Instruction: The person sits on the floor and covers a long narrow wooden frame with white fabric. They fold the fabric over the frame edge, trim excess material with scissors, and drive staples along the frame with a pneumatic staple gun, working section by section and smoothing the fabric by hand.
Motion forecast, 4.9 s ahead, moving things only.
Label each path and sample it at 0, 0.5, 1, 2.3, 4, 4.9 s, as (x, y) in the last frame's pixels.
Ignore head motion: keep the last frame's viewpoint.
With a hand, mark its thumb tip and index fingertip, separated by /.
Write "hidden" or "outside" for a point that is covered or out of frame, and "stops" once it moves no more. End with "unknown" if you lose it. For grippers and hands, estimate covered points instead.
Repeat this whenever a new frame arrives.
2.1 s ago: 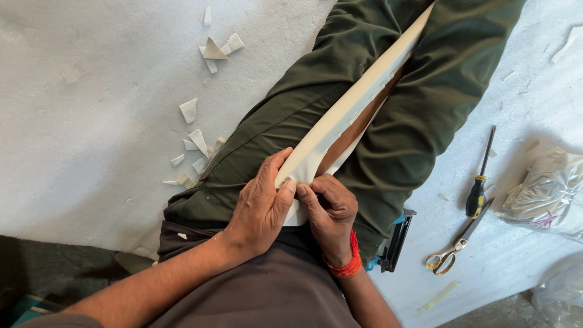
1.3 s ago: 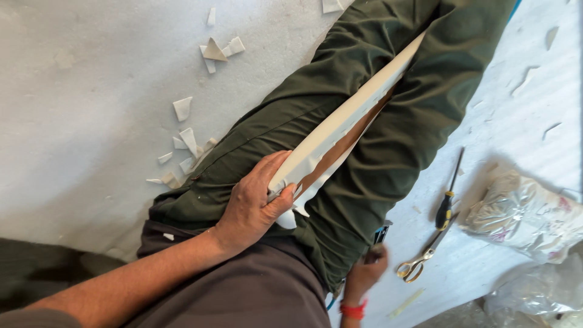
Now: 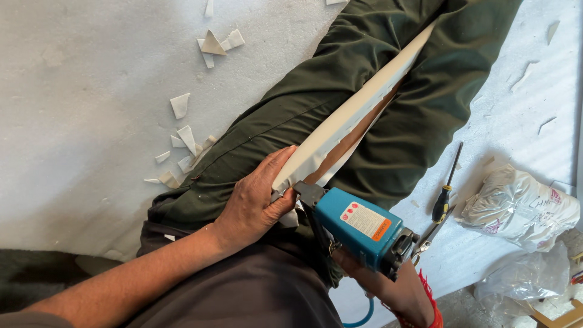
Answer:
long wooden frame covered in white fabric: (348, 128) (355, 131) (367, 138) (345, 133) (378, 109) (362, 99)
blue pneumatic staple gun: (355, 228) (356, 231) (393, 233) (351, 232) hidden hidden
brass-handled scissors: (426, 241) (426, 241) (426, 241) (426, 241) hidden (397, 162)
left hand: (298, 191)/(291, 145) (305, 199)/(302, 149) (306, 199)/(325, 142) (289, 207)/(281, 132) (256, 55)/(272, 15) (278, 73)/(286, 27)
right hand: (337, 251)/(343, 252) (347, 258)/(343, 239) (365, 253)/(369, 250) (341, 260)/(344, 240) outside (372, 172)/(400, 141)

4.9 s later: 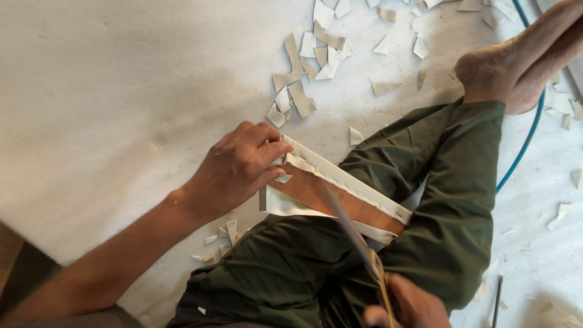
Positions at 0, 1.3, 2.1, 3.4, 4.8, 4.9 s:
brass-handled scissors: (369, 257) (366, 200) (368, 205) (363, 206) (376, 225) (374, 230)
left hand: (282, 175)/(288, 149) (291, 145)/(291, 146) (288, 140)/(291, 140) (294, 134)/(289, 129) (318, 50)/(304, 47) (328, 64)/(321, 52)
right hand: (361, 268)/(391, 243) (363, 226)/(389, 223) (362, 240)/(389, 229) (358, 241)/(385, 232) (363, 267)/(388, 256) (359, 274)/(384, 261)

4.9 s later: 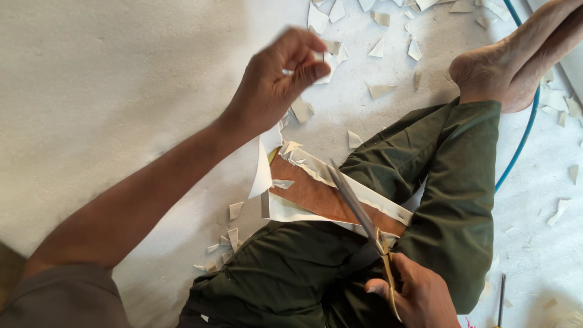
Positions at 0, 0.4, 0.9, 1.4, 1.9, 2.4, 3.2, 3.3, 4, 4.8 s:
long wooden frame covered in white fabric: (342, 205) (348, 204) (343, 207) (343, 207) (343, 207) (343, 207) (314, 311) (317, 306) (362, 289) outside
brass-handled scissors: (378, 239) (362, 231) (379, 229) outside outside outside outside stops
left hand: (329, 79)/(322, 67) (289, 149)/(287, 149) (313, 97)/(305, 83) (316, 113)/(307, 103) outside (363, 256)/(375, 208) outside outside/(261, 298) outside/(324, 275) (376, 243)/(442, 242)
right hand: (364, 283)/(387, 268) (355, 271)/(383, 260) (372, 264)/(387, 259) (472, 47)/(494, 57) outside outside (360, 281)/(354, 271) (358, 268)/(349, 263) (414, 251)/(406, 241) outside

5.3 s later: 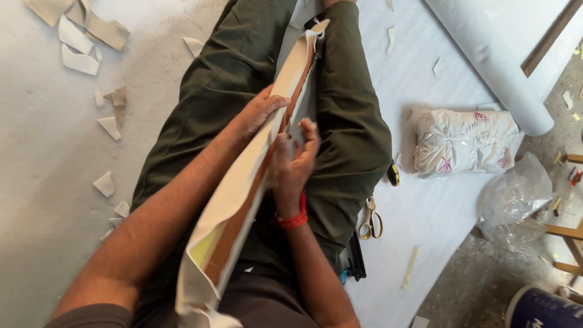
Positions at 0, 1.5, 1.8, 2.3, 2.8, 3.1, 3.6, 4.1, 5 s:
long wooden frame covered in white fabric: (251, 182) (194, 210) (200, 216) (203, 224) (199, 242) (211, 210) (223, 205) (225, 204) (223, 211)
left hand: (292, 93)/(299, 83) (250, 133)/(261, 92) (266, 146)/(288, 108) (250, 176)/(265, 128) (252, 183)/(270, 138) (263, 132)/(260, 106) (292, 106)/(293, 106) (291, 126)/(296, 110) (291, 139)/(300, 109)
right hand: (285, 139)/(298, 128) (271, 121)/(280, 118) (302, 121)/(284, 121) (292, 120)/(287, 123) (308, 113)/(289, 117) (300, 114)/(281, 116) (302, 125)/(286, 121) (299, 129)/(284, 121) (292, 140)/(281, 136)

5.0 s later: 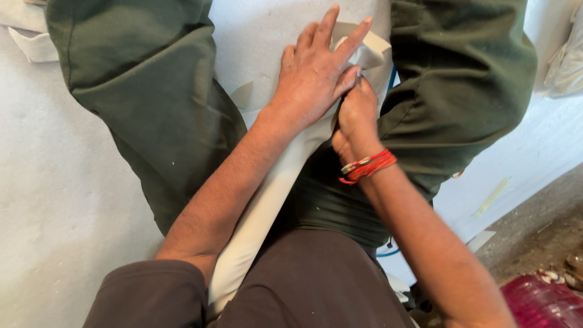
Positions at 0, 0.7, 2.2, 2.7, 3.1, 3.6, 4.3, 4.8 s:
long wooden frame covered in white fabric: (278, 182) (269, 196) (273, 185) (266, 191) (262, 202) (270, 176) (258, 182) (253, 186)
left hand: (354, 73)/(367, 21) (324, 119)/(320, 68) (323, 43)/(318, 42) (343, 68)/(329, 26) (308, 145)/(301, 87) (352, 17)/outside (303, 76)/(309, 53) (313, 91)/(306, 48)
right hand: (353, 70)/(338, 61) (357, 66)/(336, 60) (364, 53)/(335, 58) (360, 50)/(332, 56) (360, 45)/(333, 58) (362, 47)/(332, 54) (348, 44)/(323, 58) (344, 46)/(322, 61)

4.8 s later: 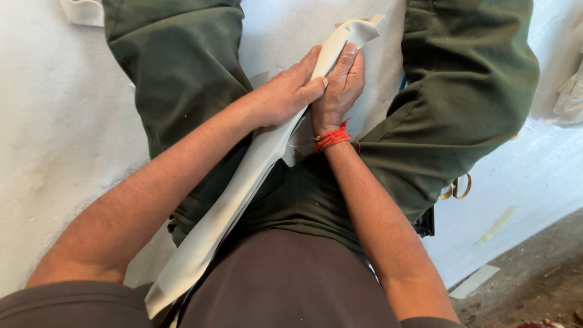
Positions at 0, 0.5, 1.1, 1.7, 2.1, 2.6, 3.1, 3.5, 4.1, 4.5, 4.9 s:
long wooden frame covered in white fabric: (255, 169) (248, 178) (316, 221) (324, 222) (324, 218) (327, 217) (334, 212) (319, 222) (311, 218) (302, 226) (306, 216)
blue pneumatic staple gun: (425, 223) (425, 223) (422, 209) (461, 234) (436, 236) (450, 237) (440, 226) (424, 253) (434, 204) (456, 223) (456, 223)
left hand: (323, 83)/(321, 46) (314, 81)/(327, 18) (401, 181)/(443, 122) (399, 185)/(444, 126) (395, 190)/(440, 127) (397, 187)/(448, 132) (383, 183)/(426, 121) (381, 187)/(429, 130) (377, 181)/(407, 124) (377, 185)/(405, 128) (389, 172)/(427, 126)
right hand: (356, 42)/(334, 56) (352, 33)/(330, 54) (397, 230)/(421, 215) (426, 255)/(427, 245) (409, 253)/(415, 240) (421, 258)/(423, 242) (415, 240)/(424, 235) (404, 266)/(421, 234) (431, 217)/(452, 200) (410, 158)/(411, 152) (412, 153)/(417, 139)

